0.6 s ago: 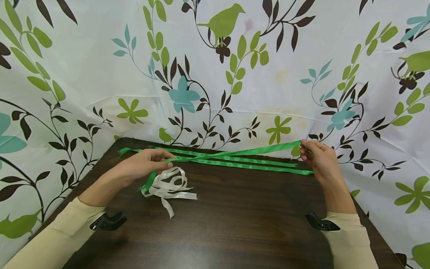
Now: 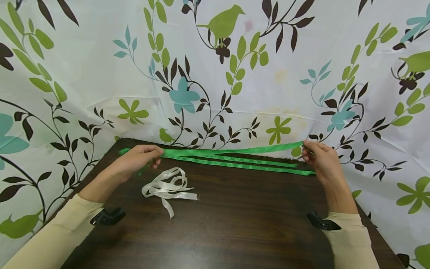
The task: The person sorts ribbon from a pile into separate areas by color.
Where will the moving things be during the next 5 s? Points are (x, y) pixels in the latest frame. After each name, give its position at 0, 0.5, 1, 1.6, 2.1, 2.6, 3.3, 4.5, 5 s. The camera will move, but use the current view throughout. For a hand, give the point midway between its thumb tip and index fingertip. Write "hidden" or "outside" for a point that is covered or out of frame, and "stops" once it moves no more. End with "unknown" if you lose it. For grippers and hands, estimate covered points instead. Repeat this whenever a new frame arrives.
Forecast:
green satin ribbon: (216, 152) (216, 150) (217, 149) (214, 151) (214, 155) (214, 159) (213, 162) (208, 165) (208, 165)
left hand: (159, 156) (150, 152) (142, 150) (136, 150) (134, 151) (136, 152) (140, 152) (135, 147) (160, 156)
right hand: (304, 145) (300, 147) (299, 149) (291, 155) (288, 158) (287, 164) (284, 168) (289, 163) (268, 161)

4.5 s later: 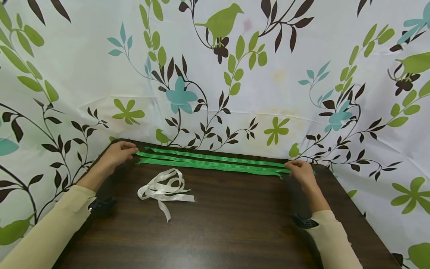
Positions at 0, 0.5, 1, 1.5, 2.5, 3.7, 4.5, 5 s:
white satin ribbon: (166, 176) (166, 176) (166, 176) (173, 184) (179, 188) (185, 174) (196, 169) (197, 164)
left hand: (131, 148) (156, 157) (169, 178) (172, 185) (176, 188) (167, 182) (172, 184) (167, 178)
right hand: (286, 164) (267, 162) (213, 174) (184, 187) (186, 187) (206, 166) (226, 151) (239, 146)

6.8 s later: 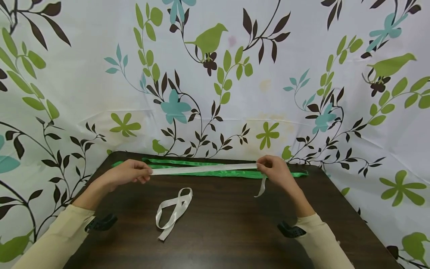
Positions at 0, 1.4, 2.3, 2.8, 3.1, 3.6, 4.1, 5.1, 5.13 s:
white satin ribbon: (205, 169) (208, 186) (210, 188) stops
left hand: (147, 175) (137, 184) (134, 188) (133, 189) (131, 187) (131, 177) (155, 185) (179, 195) (179, 194)
right hand: (257, 166) (269, 189) (283, 193) (285, 195) (285, 190) (283, 174) (268, 170) (254, 178) (253, 179)

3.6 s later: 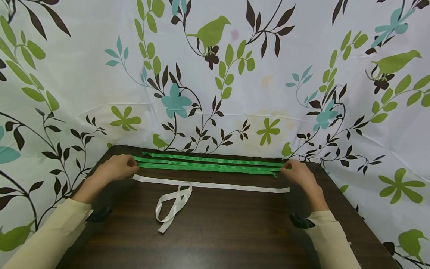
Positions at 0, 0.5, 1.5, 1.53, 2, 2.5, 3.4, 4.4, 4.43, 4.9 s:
white satin ribbon: (177, 202) (177, 202) (177, 202) (177, 202) (178, 202) (180, 204) (185, 201) (206, 185) (207, 185) (216, 181)
left hand: (132, 171) (155, 179) (179, 189) (179, 189) (177, 191) (177, 192) (182, 198) (189, 190) (189, 191) (187, 197)
right hand: (283, 171) (268, 167) (254, 175) (253, 175) (242, 179) (229, 186) (191, 200) (215, 187) (217, 186) (234, 177)

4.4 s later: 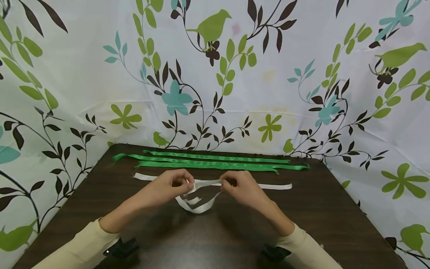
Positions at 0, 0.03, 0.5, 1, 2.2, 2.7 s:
white satin ribbon: (208, 183) (210, 183) (219, 179) (216, 173) (210, 176) (210, 179)
left hand: (191, 189) (191, 189) (189, 195) (174, 185) (143, 174) (139, 177)
right hand: (218, 185) (219, 184) (237, 175) (252, 170) (268, 183) (273, 185)

